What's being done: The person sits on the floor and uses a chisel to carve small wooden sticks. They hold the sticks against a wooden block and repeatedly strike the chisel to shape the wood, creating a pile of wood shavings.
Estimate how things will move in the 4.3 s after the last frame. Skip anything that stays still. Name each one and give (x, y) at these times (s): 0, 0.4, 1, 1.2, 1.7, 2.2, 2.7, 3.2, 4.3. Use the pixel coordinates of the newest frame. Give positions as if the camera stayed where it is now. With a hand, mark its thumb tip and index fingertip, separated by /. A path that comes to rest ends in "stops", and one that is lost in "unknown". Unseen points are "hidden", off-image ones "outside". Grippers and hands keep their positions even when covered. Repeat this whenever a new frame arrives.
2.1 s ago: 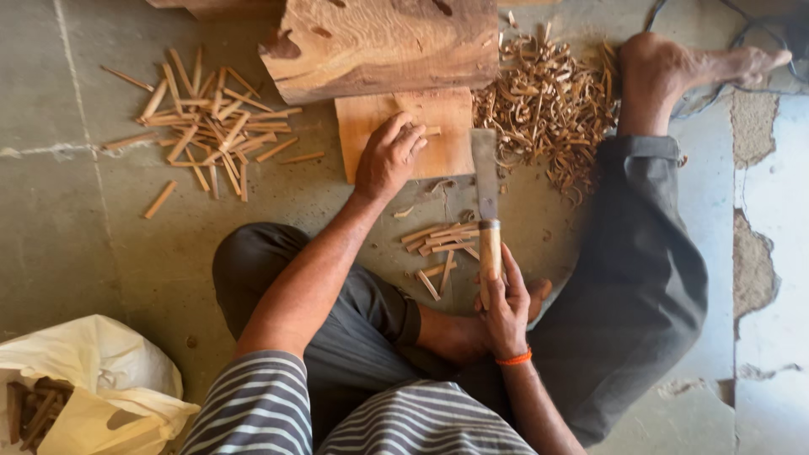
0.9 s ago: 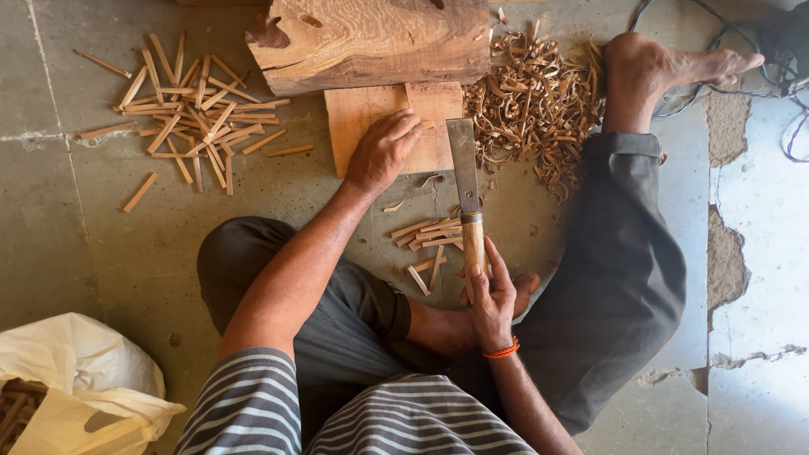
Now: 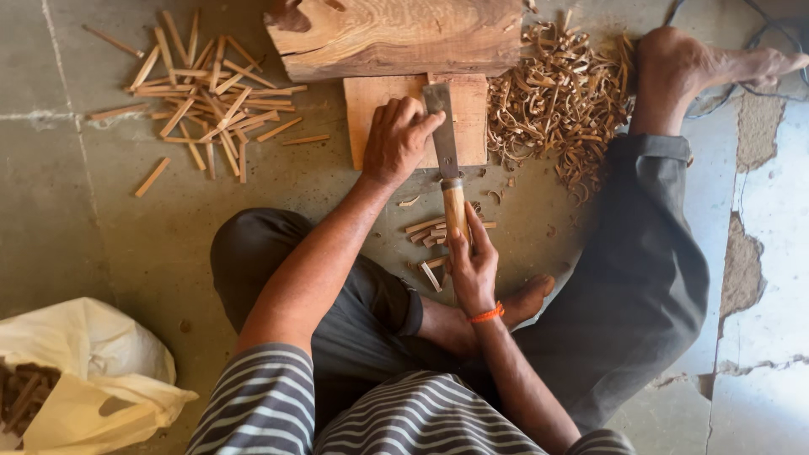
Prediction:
wide chisel with wooden handle: (451, 179) (449, 171) (499, 215) (496, 216) (525, 213) (629, 260) (633, 264) (623, 264) (597, 242)
small wooden stick: (429, 96) (430, 100) (433, 106) (434, 103) (315, 97) (333, 144) stops
left hand: (426, 131)/(437, 125) (430, 134)/(440, 127) (434, 134)/(436, 125) (435, 137)/(436, 127) (275, 131)/(251, 112) (472, 244)/(465, 236) (453, 205)/(448, 214) (448, 248)/(450, 243) (446, 131)/(447, 125)
right hand: (457, 240)/(469, 211) (454, 225)/(464, 199) (505, 267)/(506, 238) (500, 269)/(503, 243) (541, 275)/(542, 245) (611, 312)/(595, 290) (615, 316)/(603, 287) (610, 313)/(595, 286) (587, 296)/(580, 270)

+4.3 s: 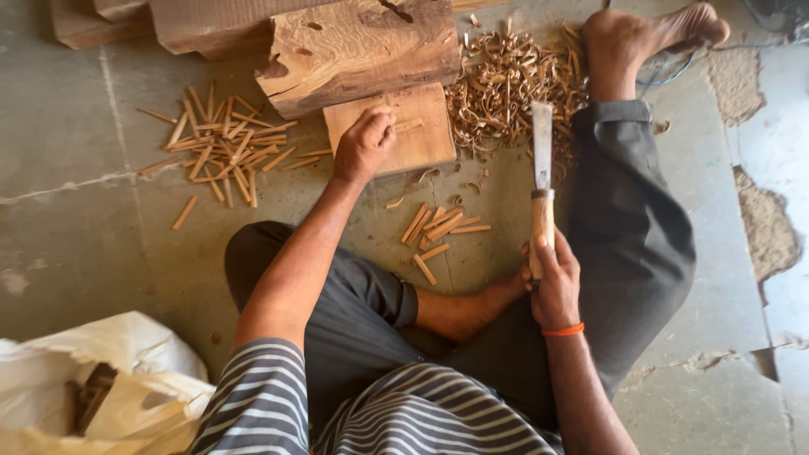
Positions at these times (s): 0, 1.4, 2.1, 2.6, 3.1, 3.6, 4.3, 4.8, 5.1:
wide chisel with wooden handle: (542, 191) (408, 155) (469, 171) (457, 203) (449, 205) (448, 205) (426, 190) (412, 168) (475, 167)
small wooden stick: (389, 118) (377, 104) (386, 120) (388, 120) stops
left hand: (394, 127)/(390, 121) (397, 142)/(397, 128) (408, 148)/(400, 124) (410, 148)/(399, 129) (405, 148)/(399, 125) (409, 153)/(403, 128) (402, 146)/(407, 138) (407, 145)/(407, 133) (408, 145)/(405, 130)
right hand: (543, 240)/(538, 222) (418, 205)/(429, 177) (471, 215)/(470, 197) (469, 251)/(476, 224) (463, 251)/(471, 225) (463, 252)/(469, 226) (436, 232)/(445, 206) (425, 204)/(431, 181) (481, 217)/(485, 194)

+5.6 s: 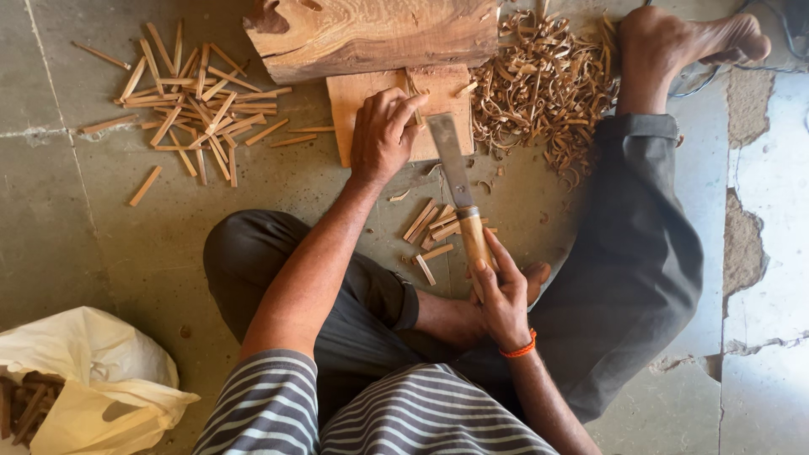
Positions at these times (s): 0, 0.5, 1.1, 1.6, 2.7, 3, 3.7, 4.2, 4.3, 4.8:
wide chisel with wooden handle: (465, 207) (435, 148) (434, 170) (493, 200) (442, 172) (449, 198) (461, 166) (460, 207) (457, 207) (442, 177)
small wooden stick: (412, 90) (399, 74) (407, 84) (414, 93) (405, 89) (409, 91) (412, 89) (408, 88) stops
left hand: (415, 125)/(419, 100) (414, 123)/(422, 115) (415, 126)/(426, 116) (423, 120)/(420, 104) (415, 126)/(417, 121) (415, 127)/(417, 124) (423, 130)/(417, 91) (419, 127)/(414, 99) (416, 127)/(415, 99) (417, 122)/(419, 118)
right hand: (479, 264)/(487, 233) (446, 208)/(454, 179) (441, 208)/(449, 182) (504, 251)/(502, 222) (449, 229)/(459, 200) (456, 244)/(465, 214) (466, 226)/(469, 199) (471, 263)/(479, 232) (469, 262)/(479, 231) (451, 241)/(461, 210)

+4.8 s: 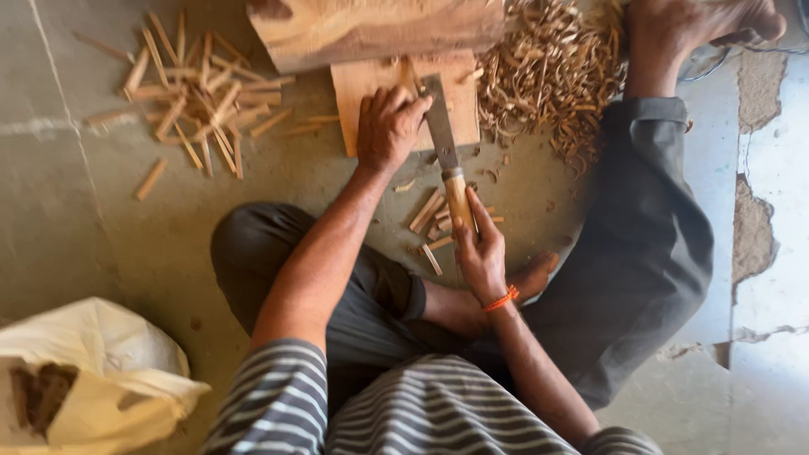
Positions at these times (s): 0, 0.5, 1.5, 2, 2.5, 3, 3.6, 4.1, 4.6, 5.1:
wide chisel with wooden handle: (451, 171) (459, 187) (450, 154) (550, 198) (479, 206) (476, 202) (620, 247) (602, 226) (619, 220) (639, 239)
small flat wooden stick: hidden hidden hidden hidden hidden hidden hidden hidden (459, 162) (546, 127)
left hand: (426, 114)/(428, 109) (424, 112)/(427, 109) (424, 118)/(422, 105) (382, 93)/(384, 85) (315, 110)/(313, 102) (592, 106)/(598, 90) (410, 227)/(410, 222) (440, 194)/(432, 187) (485, 206)/(486, 196) (509, 164)/(493, 170)
right hand: (460, 235)/(470, 204) (462, 231)/(474, 198) (462, 206)/(470, 177) (529, 245)/(551, 221) (484, 254)/(488, 225) (478, 261)/(483, 231) (579, 278)/(584, 257) (568, 268)/(571, 253) (575, 263)/(579, 254) (597, 268)/(597, 252)

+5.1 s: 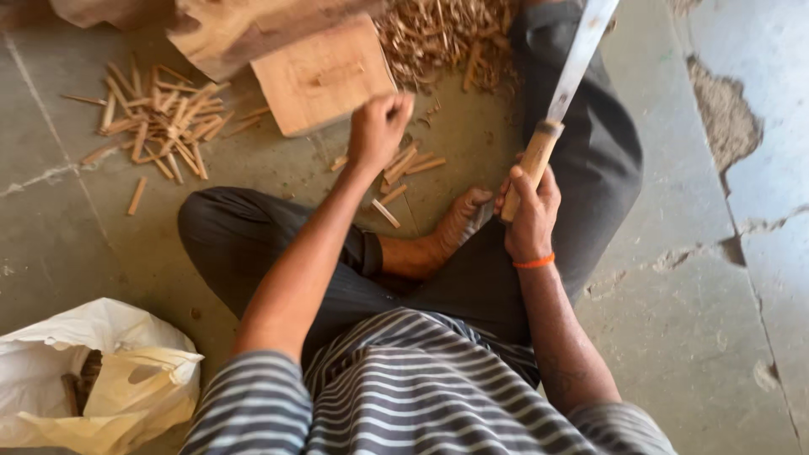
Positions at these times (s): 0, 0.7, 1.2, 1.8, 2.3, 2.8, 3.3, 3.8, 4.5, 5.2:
wide chisel with wooden handle: (551, 124) (557, 113) (554, 115) (553, 119) (526, 110) (412, 117) (399, 131) (402, 133) (391, 124) (382, 112)
small wooden stick: hidden (380, 117) (368, 109) (358, 90) (330, 27) (339, 34) (343, 33) (346, 34) (339, 28) (342, 27)
left hand: (414, 95)/(404, 107) (374, 140)/(379, 139) (369, 127)/(376, 129) (365, 115)/(369, 112) (333, 53)/(327, 45) (353, 65)/(344, 50) (360, 71)/(343, 44) (357, 73)/(348, 50) (345, 56)/(351, 53) (349, 56)/(357, 53)
right hand: (516, 166)/(518, 154) (523, 158)/(522, 147) (518, 159)/(518, 148) (518, 164)/(517, 154) (498, 161)/(501, 150) (415, 165)/(430, 135) (407, 172)/(417, 146) (411, 175)/(422, 149) (402, 156)/(412, 133) (390, 149)/(398, 127)

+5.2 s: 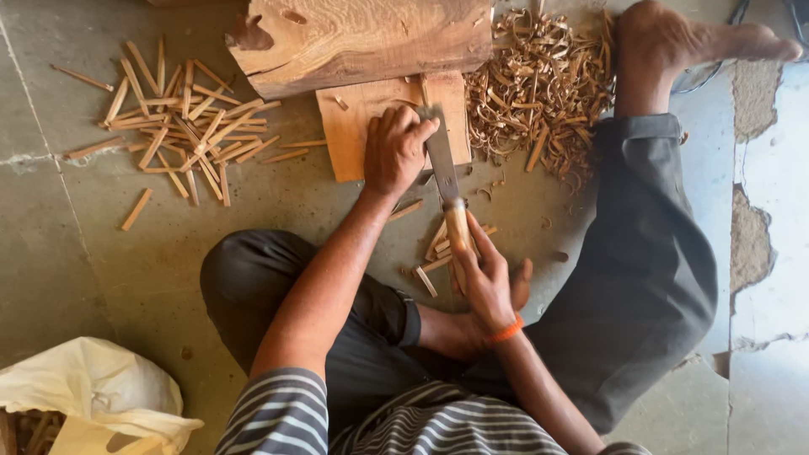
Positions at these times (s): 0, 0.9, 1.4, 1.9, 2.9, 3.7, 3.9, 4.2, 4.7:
wide chisel with wooden handle: (453, 201) (476, 219) (452, 208) (488, 194) (459, 219) (455, 206) (450, 171) (491, 210) (466, 223)
left hand: (425, 128)/(435, 128) (432, 143)/(427, 122) (426, 133)/(426, 131) (429, 137)/(429, 116) (427, 137)/(430, 134) (428, 139)/(435, 129) (427, 135)/(434, 123) (435, 141)/(434, 125) (428, 138)/(428, 123)
right hand: (459, 248)/(464, 218) (480, 273)/(492, 237) (453, 251)/(467, 218) (493, 243)/(497, 213) (470, 266)/(475, 236) (456, 232)/(469, 202) (462, 219)/(461, 192) (495, 260)/(501, 227) (477, 274)/(484, 242)

